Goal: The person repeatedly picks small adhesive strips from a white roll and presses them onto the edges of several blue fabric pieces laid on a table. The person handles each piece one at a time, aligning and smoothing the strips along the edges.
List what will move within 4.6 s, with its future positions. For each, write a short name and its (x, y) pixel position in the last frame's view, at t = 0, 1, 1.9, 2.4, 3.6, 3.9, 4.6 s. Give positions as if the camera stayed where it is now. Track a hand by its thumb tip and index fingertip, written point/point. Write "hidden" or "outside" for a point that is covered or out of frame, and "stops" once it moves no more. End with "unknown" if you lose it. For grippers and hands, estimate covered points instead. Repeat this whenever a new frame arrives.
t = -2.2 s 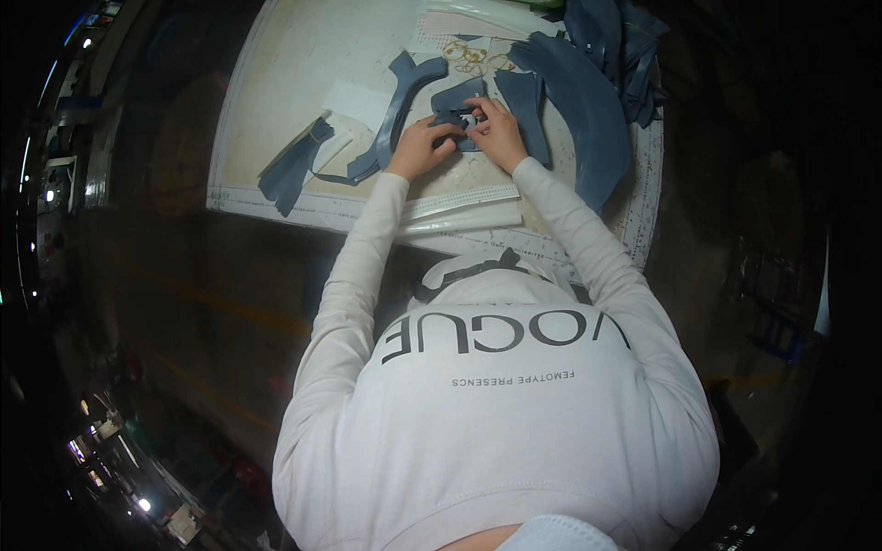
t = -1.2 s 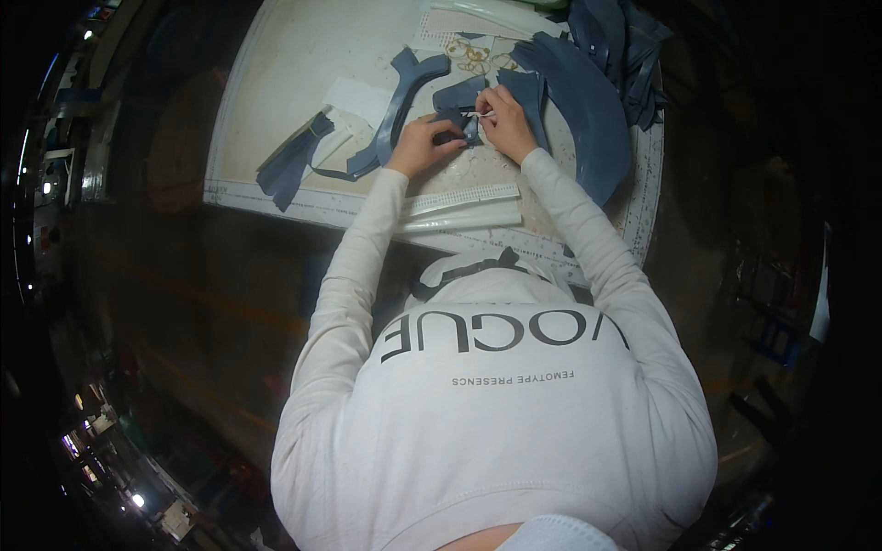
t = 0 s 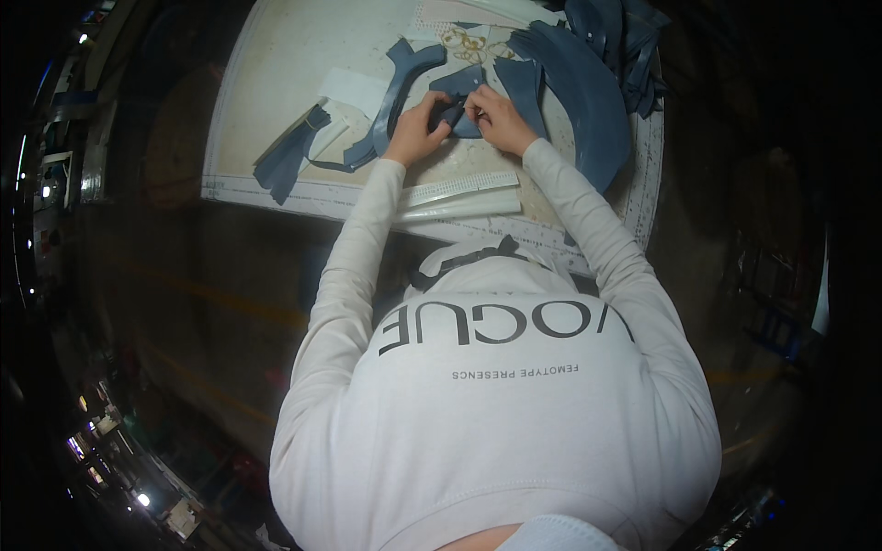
white adhesive label sheet: (325, 138) (325, 138) (304, 139) (299, 134) (382, 130) (397, 129) (377, 98)
bundle of narrow blue fabric strips: (289, 154) (289, 154) (283, 141) (279, 150) (313, 140) stops
left hand: (448, 125)/(445, 112) (429, 118)/(423, 79) (303, 138)/(286, 116) (309, 136)/(303, 134) (361, 107)/(372, 103) (360, 103)/(367, 102) (354, 128)/(352, 116)
right hand: (481, 118)/(474, 114) (458, 109)/(464, 113) (479, 80)/(486, 80) (488, 101)/(498, 101) (408, 118)/(392, 119) (412, 132)/(408, 134) (458, 84)/(443, 76)

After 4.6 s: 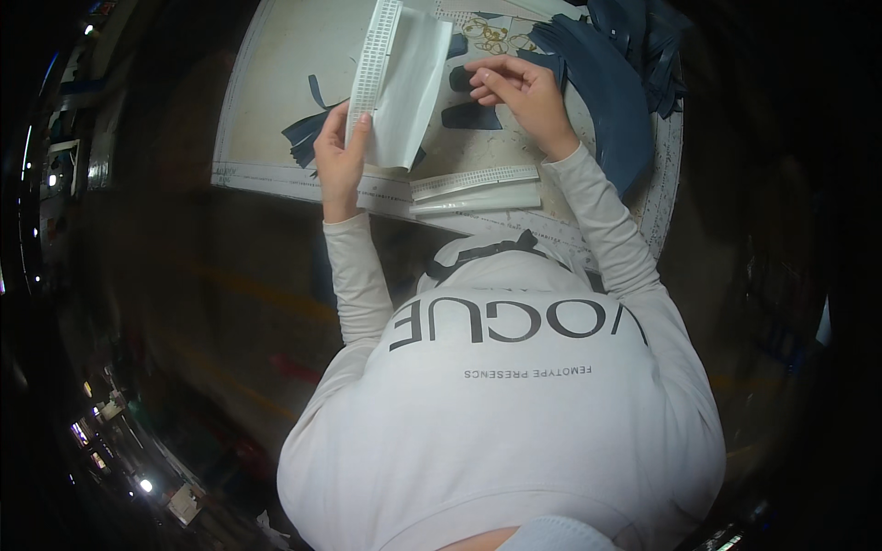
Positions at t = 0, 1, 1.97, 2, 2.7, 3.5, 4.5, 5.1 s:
stack of short blue fabric pieces: (464, 79) (464, 79) (515, 125) (510, 131) (468, 112) (467, 119) (440, 101) (477, 152)
white adhesive label sheet: (397, 85) (490, 201) stops
yellow rubber band: hidden hidden hidden hidden hidden (498, 32) (499, 99) (477, 144)
left hand: (373, 115)/(371, 104) (465, 128)/(459, 111) (504, 111)/(512, 121) (499, 105)/(510, 117) (480, 130)/(464, 94) (469, 138)/(460, 112) (442, 107)/(452, 99) (472, 158)/(452, 132)
right hand: (482, 74)/(467, 66) (520, 114)/(519, 105) (543, 125)/(528, 114) (539, 120)/(521, 109) (461, 110)/(470, 80) (498, 31)/(503, 19) (559, 83)/(508, 71) (484, 133)/(483, 107)

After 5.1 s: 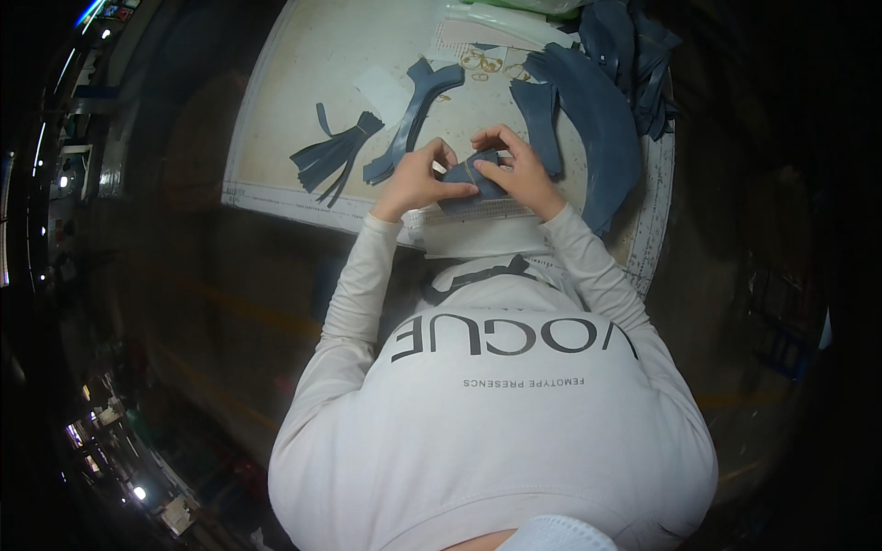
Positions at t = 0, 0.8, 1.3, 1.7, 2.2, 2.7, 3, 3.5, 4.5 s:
stack of short blue fabric pieces: (471, 180) (391, 106) stops
stack of long flared blue fabric pieces: (537, 125) (523, 115) (488, 124) (479, 124) (477, 128) stops
white adhesive label sheet: (507, 19) (507, 19) (507, 19) (499, 24) (490, 103) (477, 184) (479, 207) (478, 215) (476, 225)
left hand: (467, 186)/(449, 161) (516, 148)/(492, 118) (460, 152)/(463, 120) (456, 142)/(455, 117) (403, 118)/(395, 86) (452, 176)/(447, 164) (460, 184)/(458, 178) (468, 194)/(465, 192) (474, 210)/(472, 204)
right hand: (477, 163)/(477, 137) (535, 126)/(526, 129) (538, 56)/(537, 40) (526, 49)/(537, 41) (532, 80)/(521, 60) (523, 145)/(522, 137) (490, 167)/(484, 162) (484, 189)/(483, 177) (482, 193)/(483, 183)

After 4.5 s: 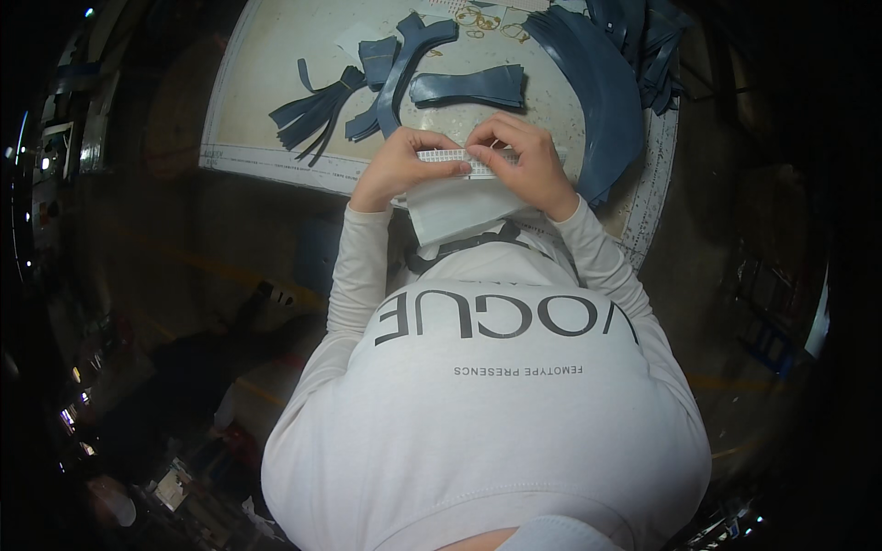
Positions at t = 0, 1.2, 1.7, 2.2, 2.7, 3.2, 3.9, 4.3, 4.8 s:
white adhesive label sheet: (466, 186) (465, 175) (466, 173) (471, 180) (469, 182) (484, 172) (494, 152) stops
left hand: (463, 170)/(462, 163) (444, 142)/(449, 139) (449, 141)/(455, 141) (458, 150)/(460, 147) (449, 144)/(457, 144) (446, 143)/(452, 136) (495, 104)/(495, 83) (495, 105)/(499, 88) (491, 94)/(502, 77)
right hand: (473, 152)/(475, 142) (480, 141)/(472, 112) (474, 145)/(457, 115) (483, 140)/(489, 84) (471, 148)/(440, 119) (493, 112)/(492, 72) (507, 89)/(509, 86) (511, 88)/(513, 85) (519, 87)/(521, 83)

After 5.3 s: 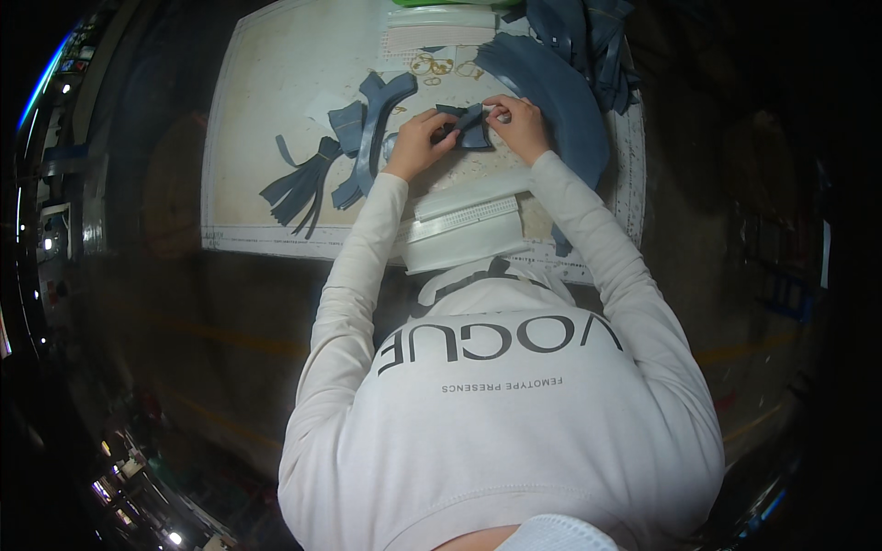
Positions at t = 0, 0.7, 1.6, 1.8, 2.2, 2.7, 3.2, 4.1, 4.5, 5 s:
stack of long flared blue fabric pieces: (455, 131) (455, 129) (454, 130) (457, 129) (455, 129) (451, 127) (450, 125) (440, 115) (442, 100) (449, 102)
white adhesive label sheet: (473, 193) (473, 193) (473, 193) (473, 193) (473, 193) (473, 193) (473, 193) (464, 192) (457, 167) (445, 160)
left hand: (463, 143)/(458, 124) (459, 138)/(461, 123) (462, 145)/(458, 132) (455, 137)/(457, 123) (461, 141)/(460, 126) (459, 145)/(458, 130) (459, 142)/(457, 129) (441, 166)/(437, 157) (428, 181)/(423, 169) (394, 160)/(405, 163)
right hand: (486, 122)/(481, 107) (478, 125)/(471, 107) (483, 117)/(476, 91) (481, 122)/(479, 98) (485, 118)/(478, 100) (477, 123)/(467, 114) (480, 128)/(470, 120) (468, 93)/(469, 89) (476, 95)/(473, 81) (447, 166)/(434, 153)

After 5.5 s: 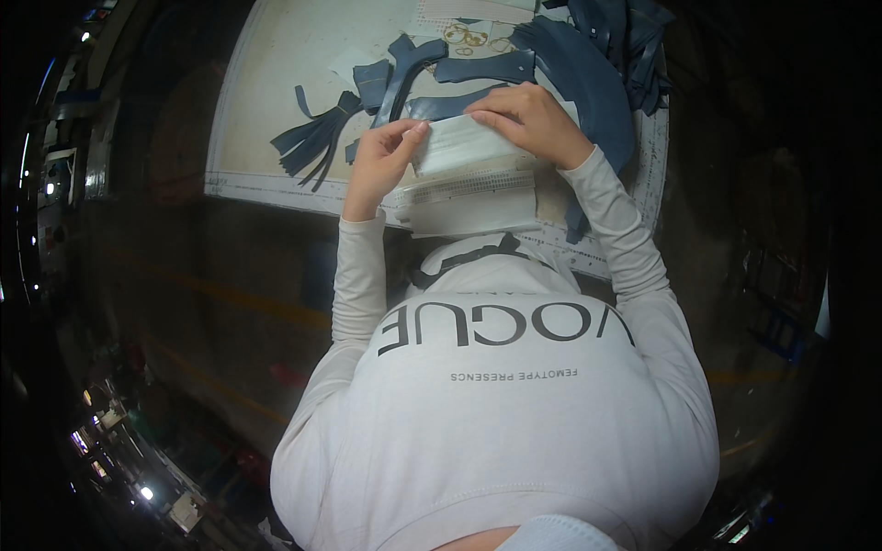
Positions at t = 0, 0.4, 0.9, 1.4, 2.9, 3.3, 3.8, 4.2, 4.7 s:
white adhesive label sheet: (471, 142) (469, 147) (469, 139) (477, 175) (481, 179) (475, 178) (478, 169) (479, 181) (478, 183)
left hand: (424, 128)/(433, 129) (434, 142)/(431, 134) (399, 128)/(414, 128) (451, 170)/(447, 143) (454, 141)/(464, 142) (450, 135)/(461, 138) (452, 134)/(467, 144) (448, 138)/(466, 145) (441, 141)/(463, 151)
right hand: (475, 117)/(472, 111) (477, 128)/(471, 117) (493, 134)/(486, 126) (492, 177)/(486, 170) (481, 138)/(480, 123) (474, 139)/(463, 108) (471, 141)/(458, 104) (466, 142)/(463, 86) (455, 143)/(426, 114)

